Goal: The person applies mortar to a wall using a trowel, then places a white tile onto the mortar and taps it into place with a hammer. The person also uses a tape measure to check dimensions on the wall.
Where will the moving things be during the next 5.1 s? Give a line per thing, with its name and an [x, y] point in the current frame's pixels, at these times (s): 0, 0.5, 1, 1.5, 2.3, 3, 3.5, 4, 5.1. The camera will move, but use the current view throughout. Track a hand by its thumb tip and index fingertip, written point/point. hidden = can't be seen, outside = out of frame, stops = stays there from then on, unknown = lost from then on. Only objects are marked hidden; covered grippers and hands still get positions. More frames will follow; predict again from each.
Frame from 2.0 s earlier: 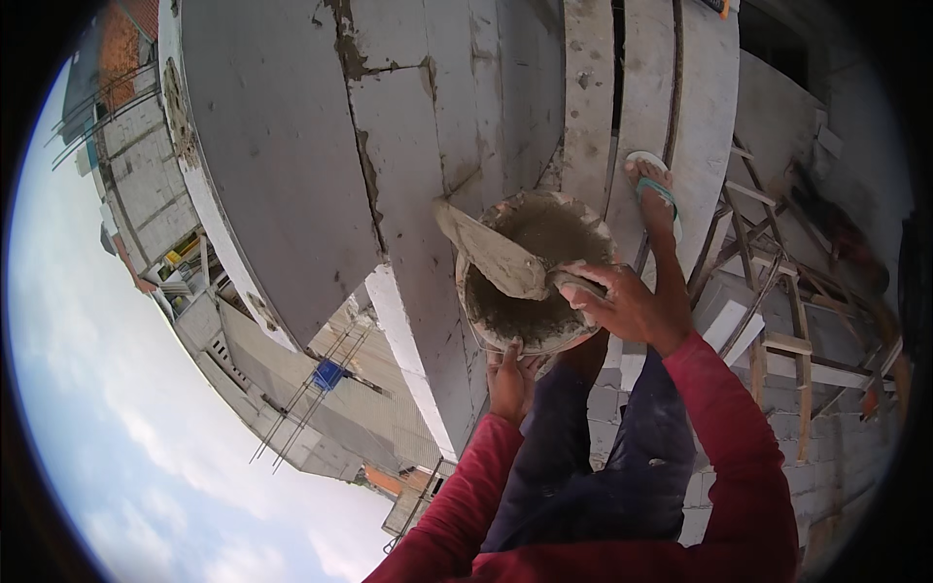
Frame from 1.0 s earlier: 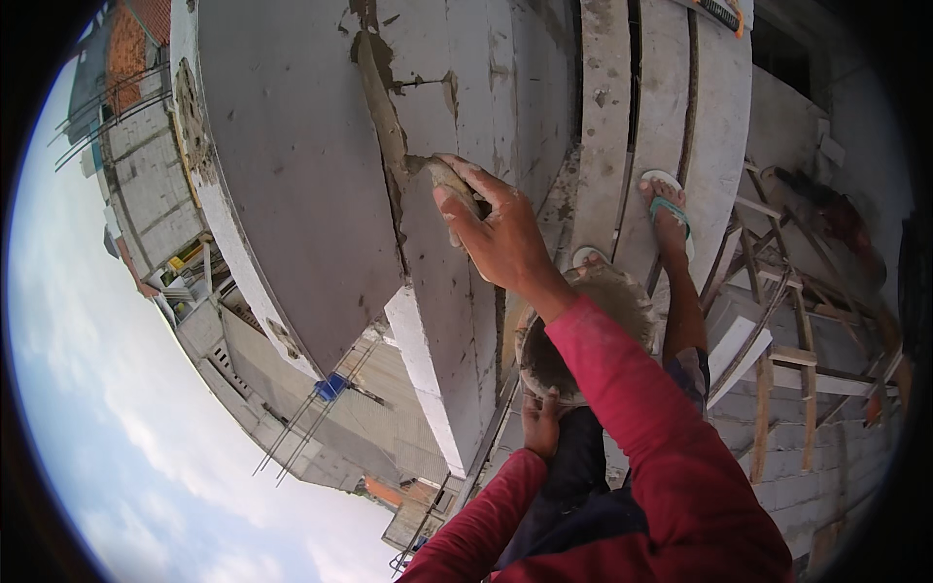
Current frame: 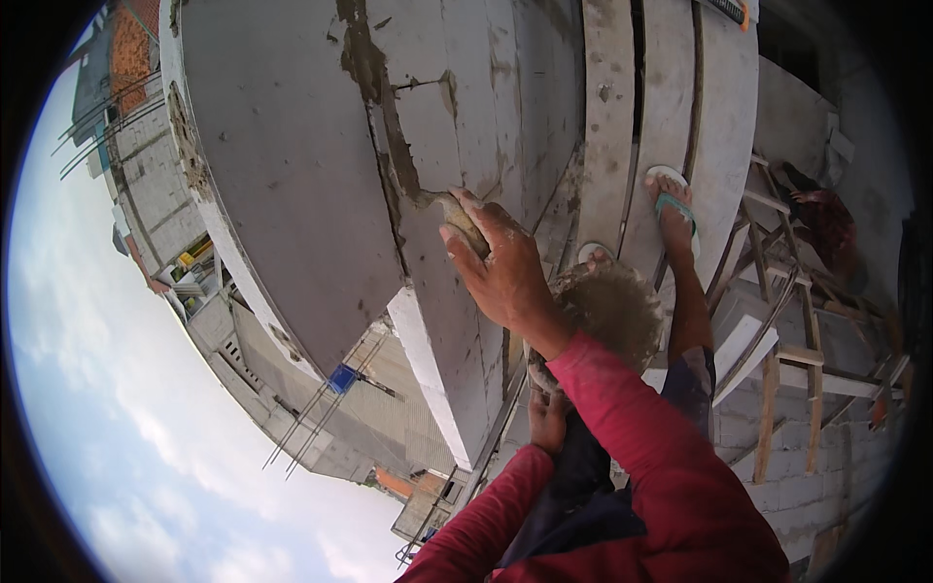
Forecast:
orange mortar bucket: [598, 324] [598, 320] [606, 314] [579, 339] [592, 331] [595, 331] [595, 331] [581, 346] [538, 480]
pointed mortar trowel: [405, 163] [377, 145] [371, 154] [393, 55] [431, 144] [445, 83] [419, 87] [440, 163] [567, 487]
left hand: [562, 385]/[549, 365] [566, 388]/[552, 363] [568, 381]/[557, 361] [570, 379]/[556, 360] [574, 379]/[555, 357] [571, 385]/[555, 363] [570, 386]/[556, 365] [567, 389]/[561, 371] [494, 504]/[474, 476]
right hand: [445, 242]/[453, 195] [422, 215]/[428, 174] [429, 206]/[430, 161] [434, 111]/[436, 74] [483, 175]/[480, 144] [476, 120]/[484, 93] [456, 117]/[459, 85] [455, 206]/[468, 170] [611, 524]/[616, 502]

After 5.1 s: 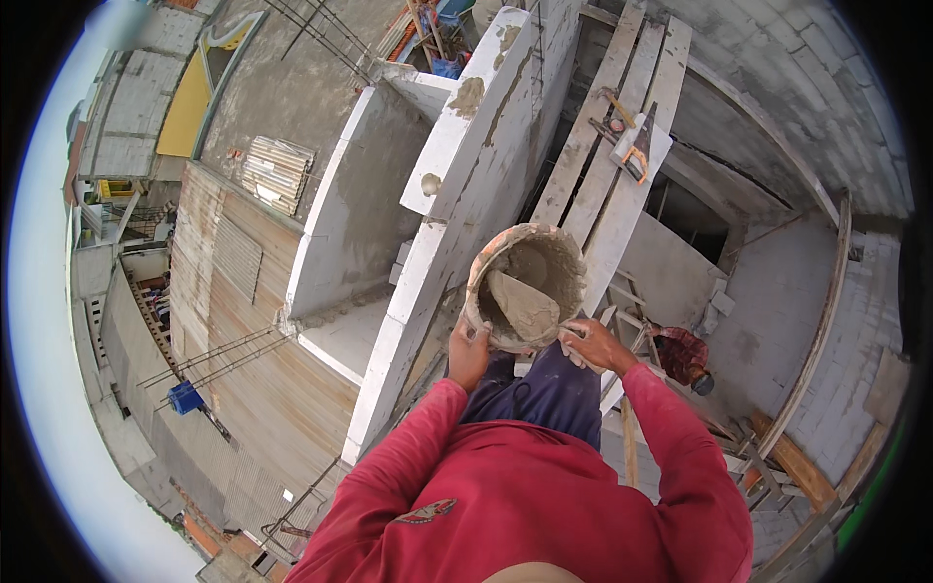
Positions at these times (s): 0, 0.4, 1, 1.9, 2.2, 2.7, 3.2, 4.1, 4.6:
orange mortar bucket: [526, 286] [455, 342] [443, 361] [457, 353] [456, 355] [454, 367] [453, 372] [451, 377] [446, 378]
pointed mortar trowel: [532, 312] [473, 229] [469, 207] [470, 192] [486, 158] [472, 211] [468, 210] [453, 245] [450, 246]
left hand: [486, 325]/[481, 299] [437, 383]/[423, 370] [425, 402]/[412, 391] [440, 395]/[426, 385] [441, 397]/[428, 389] [441, 409]/[433, 402] [441, 412]/[429, 404] stops
right hand: [560, 333]/[555, 337] [477, 255]/[486, 252] [469, 224]/[464, 231] [471, 207]/[465, 214] [490, 182]/[485, 186] [475, 239]/[486, 228] [466, 239]/[478, 225] [453, 277]/[465, 262] [453, 271]/[457, 265]

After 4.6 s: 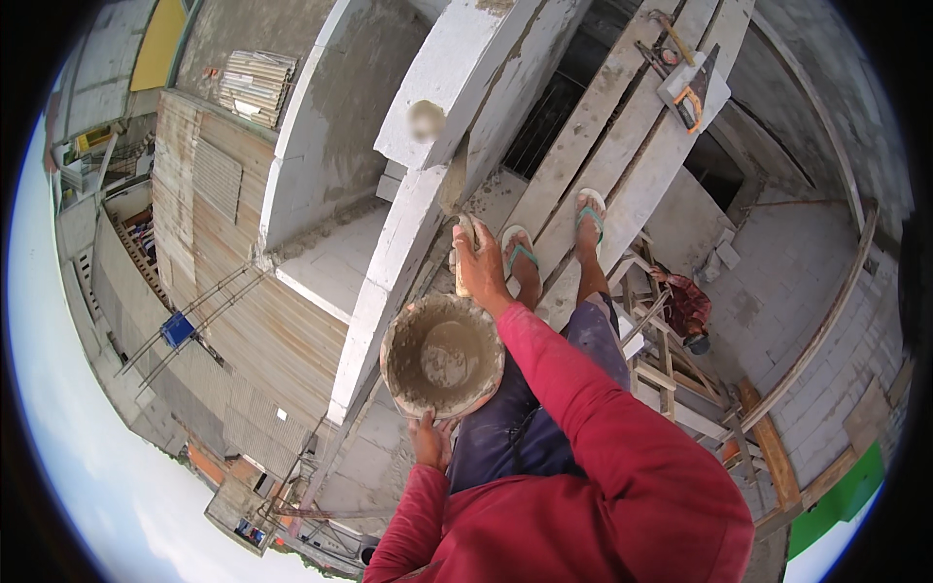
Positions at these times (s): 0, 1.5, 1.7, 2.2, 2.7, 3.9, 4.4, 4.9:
orange mortar bucket: [442, 357] [486, 337] [487, 331] [448, 367] [355, 459] [597, 258] [638, 228] [640, 189]
pointed mortar trowel: [453, 194] [518, 89] [518, 81] [536, 172] [499, 362] [579, 50] outside outside
left hand: [431, 411]/[420, 396] [474, 398]/[456, 382] [478, 395]/[459, 379] [430, 422]/[410, 399] [358, 491]/[339, 468] [589, 376]/[551, 352] [640, 315]/[610, 299] [647, 261]/[627, 249]
right hand: [456, 232]/[461, 220] [525, 117]/[517, 118] [523, 111]/[516, 112] [557, 214]/[555, 215] [589, 368]/[582, 312] outside outside outside

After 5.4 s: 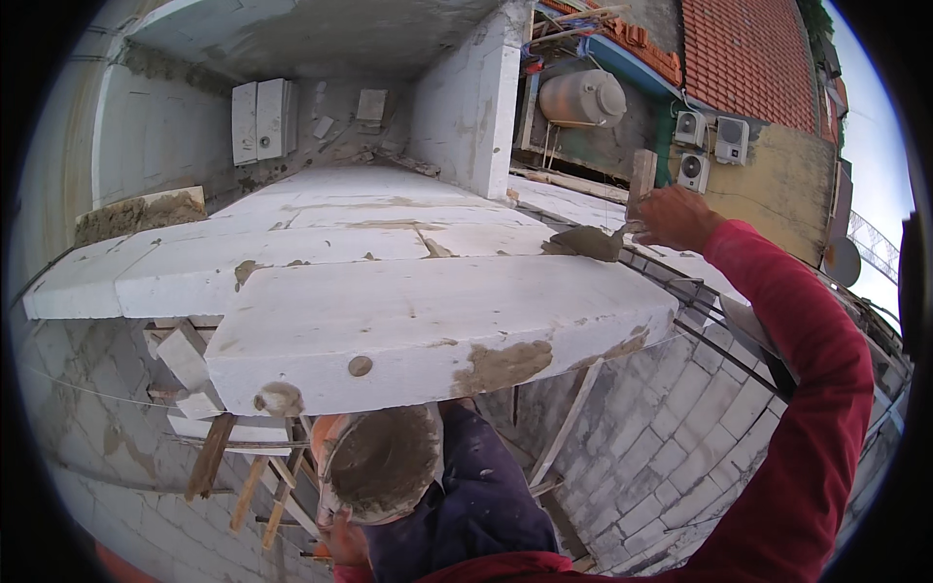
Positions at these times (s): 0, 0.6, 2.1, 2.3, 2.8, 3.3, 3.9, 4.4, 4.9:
orange mortar bucket: [379, 461] [375, 461] [371, 463] [370, 462] [367, 464] [358, 465] [361, 467] [340, 483] outside
pointed mortar trowel: [598, 242] [580, 258] [565, 241] [600, 231] [624, 238] [592, 249] [583, 259] [510, 241] [364, 555]
left hand: [346, 511]/[332, 484] [343, 509]/[329, 489] [341, 512]/[328, 489] [343, 511]/[335, 495] [335, 508]/[334, 494] [327, 511]/[320, 496] [336, 515]/[328, 504] [323, 534]/[312, 517] outside
right hand: [641, 240]/[639, 221] [647, 251]/[634, 239] [626, 240]/[610, 214] [656, 231]/[643, 204] [668, 239]/[662, 217] [637, 246]/[626, 223] [642, 255]/[618, 224] [608, 246]/[580, 197] [418, 545]/[390, 533]

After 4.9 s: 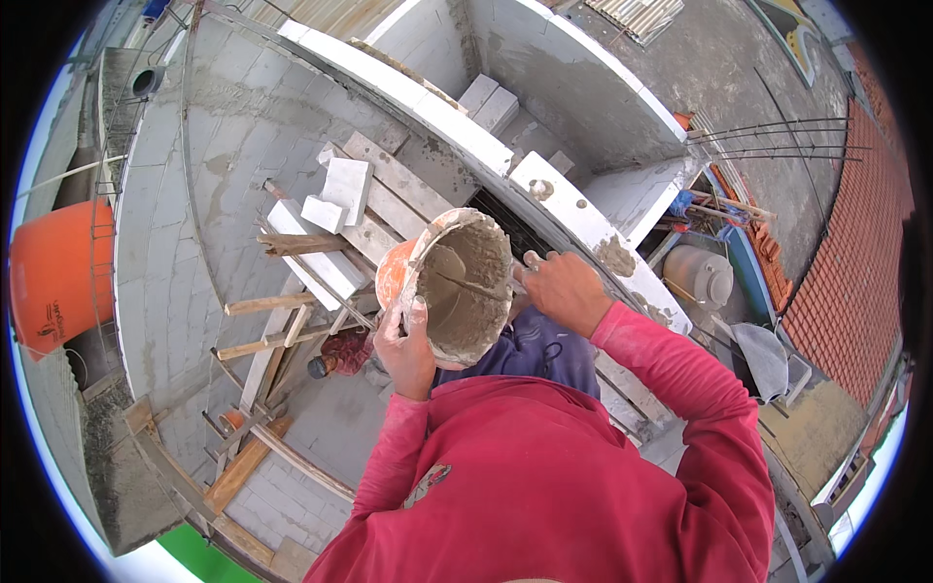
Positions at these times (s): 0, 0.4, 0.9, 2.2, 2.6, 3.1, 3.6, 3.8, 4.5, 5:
orange mortar bucket: [449, 287] [448, 299] [431, 276] [402, 287] [412, 273] [440, 261] [421, 252] [412, 258] [413, 274] [406, 273]
pointed mortar trowel: [484, 289] [464, 315] [615, 230] [636, 246] [642, 212] [460, 286] [507, 285] [614, 226] [626, 231] [590, 206]
left hand: [419, 304]/[418, 290] [422, 310]/[421, 293] [362, 298]/[362, 275] [345, 289]/[348, 274] [358, 279]/[363, 269] [395, 281]/[394, 265] [338, 267]/[347, 252] [334, 258]/[341, 244] [355, 262]/[358, 252] [347, 266]/[350, 257]
right hand: [532, 294]/[527, 275] [507, 332]/[507, 312] [656, 261]/[655, 248] [658, 255]/[660, 249] [678, 236]/[675, 214] [507, 293]/[508, 275] [566, 295]/[557, 272] [655, 250]/[652, 229] [651, 244]/[652, 230] [619, 225]/[620, 211]

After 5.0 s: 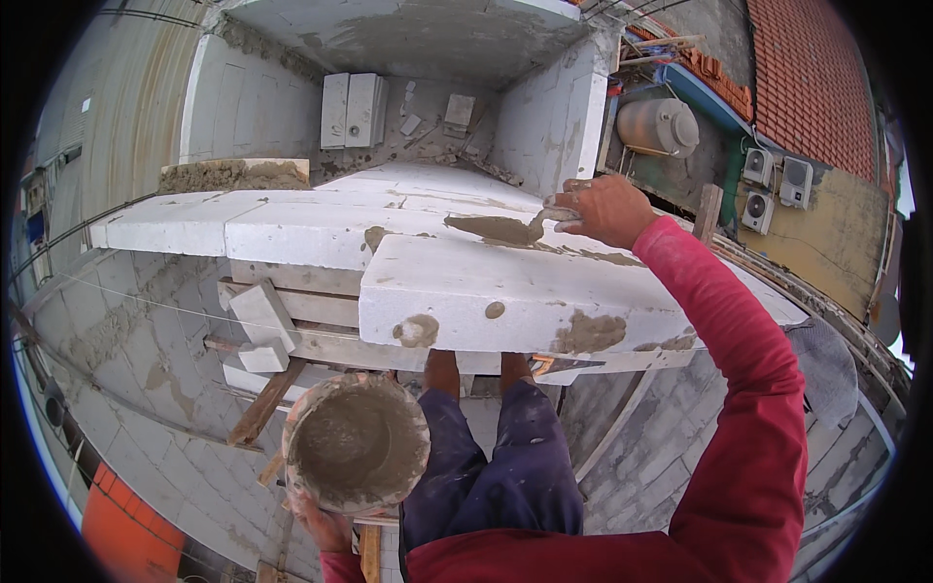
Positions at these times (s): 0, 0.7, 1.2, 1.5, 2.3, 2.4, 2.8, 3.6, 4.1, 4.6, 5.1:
orange mortar bucket: [356, 443] [362, 444] [360, 442] [357, 441] [352, 444] [351, 450] [347, 479] [365, 500] [376, 520] [405, 529] [392, 514]
pointed mortar trowel: [510, 229] [552, 249] [559, 240] [441, 229] [427, 228] [430, 230] [639, 227] [529, 342] [460, 360] [385, 369] [401, 385]
left hand: [301, 492]/[298, 471] [307, 492]/[305, 473] [306, 488]/[304, 468] [303, 487]/[300, 466] [301, 490]/[302, 470] [302, 496]/[303, 475] [313, 521]/[312, 502] [344, 551]/[334, 531] [365, 569]/[355, 552] [402, 561]/[388, 557] [385, 560]/[372, 550]
right hand: [566, 234]/[557, 208] [606, 230]/[592, 220] [606, 236]/[594, 212] [498, 219]/[485, 191] [479, 218]/[475, 201] [481, 216]/[477, 201] [671, 215]/[664, 186] [571, 356]/[576, 332] [499, 358]/[483, 336] [422, 390]/[403, 376] [432, 408]/[413, 394]

